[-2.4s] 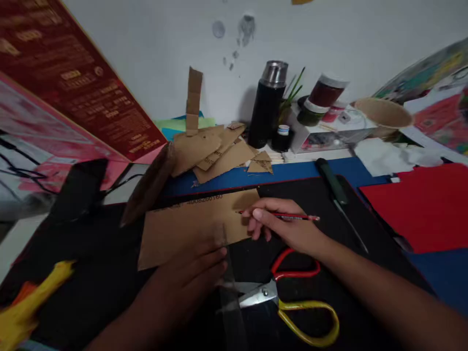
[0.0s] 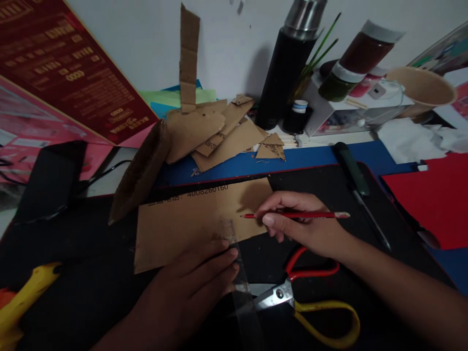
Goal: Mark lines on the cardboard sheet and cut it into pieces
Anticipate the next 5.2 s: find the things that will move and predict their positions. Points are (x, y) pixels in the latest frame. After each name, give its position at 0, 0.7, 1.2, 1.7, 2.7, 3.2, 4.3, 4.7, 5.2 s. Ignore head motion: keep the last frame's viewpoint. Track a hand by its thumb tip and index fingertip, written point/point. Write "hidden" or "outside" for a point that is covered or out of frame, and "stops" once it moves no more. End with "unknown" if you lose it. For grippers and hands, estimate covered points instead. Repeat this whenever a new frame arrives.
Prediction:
red pencil: (295, 214) (286, 223) (283, 223) (283, 223) (285, 223) (283, 221) (282, 222) (286, 223) (285, 210)
clear plastic ruler: (238, 281) (239, 281) (238, 281) (239, 282) (239, 279) (239, 274) (238, 282) (221, 290) (207, 297)
left hand: (226, 280)/(240, 268) (230, 281)/(240, 268) (228, 279)/(240, 268) (228, 280)/(240, 267) (231, 280)/(241, 265) (225, 280)/(241, 268) (223, 283)/(240, 269) (193, 296)/(221, 275) (189, 294)/(207, 281)
right hand: (259, 217)/(256, 218) (254, 219)/(253, 234) (252, 220)/(254, 237) (253, 219)/(253, 234) (252, 219)/(253, 234) (253, 219)/(253, 234) (253, 219)/(255, 236) (255, 221)/(254, 234) (258, 204)/(249, 212)

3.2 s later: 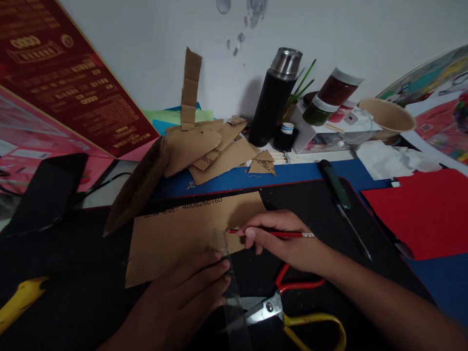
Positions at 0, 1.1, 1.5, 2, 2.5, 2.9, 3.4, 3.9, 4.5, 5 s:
red pencil: (271, 233) (270, 234) (273, 235) (272, 223) (242, 255) (247, 244) (246, 246) (243, 252) stops
clear plastic ruler: (230, 288) (229, 295) (212, 304) (198, 312) (192, 316) (192, 311) (191, 310) (190, 312) (190, 315) (191, 316)
left hand: (216, 294)/(232, 281) (214, 297)/(231, 281) (183, 311)/(213, 289) (180, 309)/(198, 294) (178, 315)/(195, 296) (176, 310)/(196, 294) stops
right hand: (243, 231)/(244, 246) (243, 231)/(245, 247) (245, 233)/(245, 246) (248, 217)/(241, 225) (208, 252)/(207, 262) (222, 232)/(218, 246) (219, 236)/(215, 251) (211, 246)/(216, 261) (210, 250)/(217, 266) (210, 250)/(212, 263)

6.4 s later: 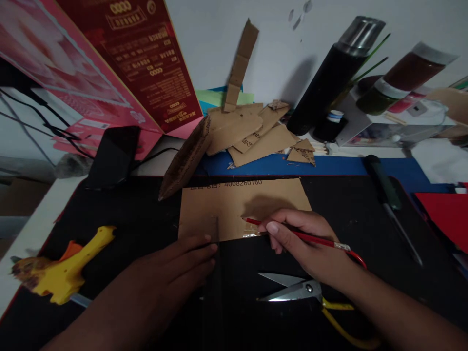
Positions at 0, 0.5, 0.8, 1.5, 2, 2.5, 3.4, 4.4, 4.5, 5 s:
red pencil: (295, 233) (296, 234) (295, 234) (294, 236) (294, 237) (294, 237) (315, 221) (307, 173) (308, 172) (314, 177)
clear plastic ruler: (213, 278) (212, 280) (215, 281) (216, 281) (215, 282) (215, 281) (199, 279) (207, 276) (205, 276) (206, 283)
left hand: (191, 272)/(219, 263) (190, 274)/(215, 269) (205, 279)/(223, 264) (208, 277)/(224, 263) (204, 273)/(225, 262) (206, 273)/(222, 258) (209, 275)/(226, 244) (203, 268)/(217, 244) (202, 269)/(208, 251) (205, 273)/(199, 268)
right hand: (263, 222)/(262, 238) (263, 224)/(261, 238) (261, 224)/(259, 237) (261, 227)/(258, 240) (260, 227)/(260, 242) (261, 227)/(259, 242) (291, 202)/(275, 214) (321, 176)/(302, 165) (320, 191)/(304, 183) (325, 218)/(308, 211)

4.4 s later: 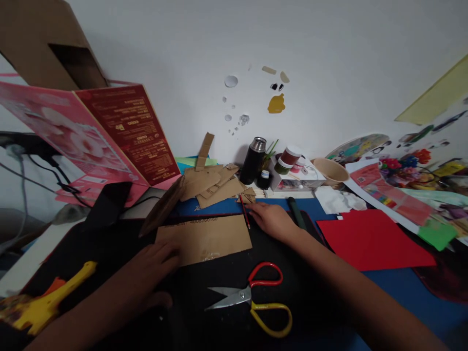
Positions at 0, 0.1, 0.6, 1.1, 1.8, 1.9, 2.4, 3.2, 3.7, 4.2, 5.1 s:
red pencil: (244, 211) (244, 210) (245, 213) (243, 205) (248, 206) (248, 207) (251, 210) (250, 211) (247, 214) (243, 215) (257, 217)
clear plastic ruler: (169, 297) (167, 298) (168, 303) (175, 299) (186, 292) (200, 281) (220, 249) (222, 250) (222, 249) (222, 246) (218, 246)
left hand: (167, 292)/(180, 269) (165, 293)/(172, 276) (167, 295)/(163, 290) (170, 300)/(162, 297) (173, 283)/(168, 293) (185, 280)/(182, 290) (212, 244)/(211, 249) (214, 253)/(218, 245) (225, 249)/(223, 239) (253, 236)/(245, 248) (228, 271)/(229, 251)
right hand: (252, 212)/(242, 206) (250, 222)/(243, 218) (252, 240)/(244, 236) (241, 215)/(242, 212) (247, 215)/(242, 213) (248, 215)/(242, 213) (251, 214)/(245, 212) (250, 216)/(245, 213) (249, 218)/(242, 216) (248, 227)/(236, 221) (251, 214)/(246, 220)

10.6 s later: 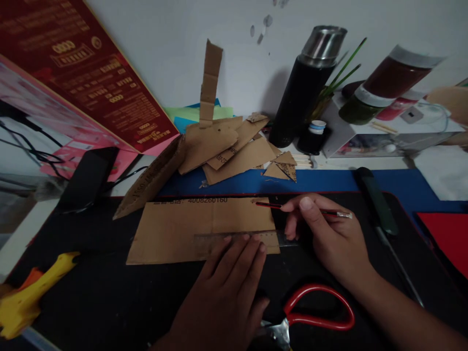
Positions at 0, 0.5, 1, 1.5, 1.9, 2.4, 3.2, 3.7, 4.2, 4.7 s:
red pencil: (304, 210) (302, 210) (301, 210) (301, 210) (300, 210) (300, 211) (301, 213) (299, 212) (287, 222) (268, 227)
right hand: (298, 196)/(281, 211) (294, 197)/(280, 213) (293, 199)/(279, 214) (292, 198)/(277, 212) (293, 199)/(278, 214) (293, 199)/(278, 214) (298, 200)/(277, 215) (296, 201)/(277, 217) (286, 202)/(269, 231) (262, 216)/(258, 247)

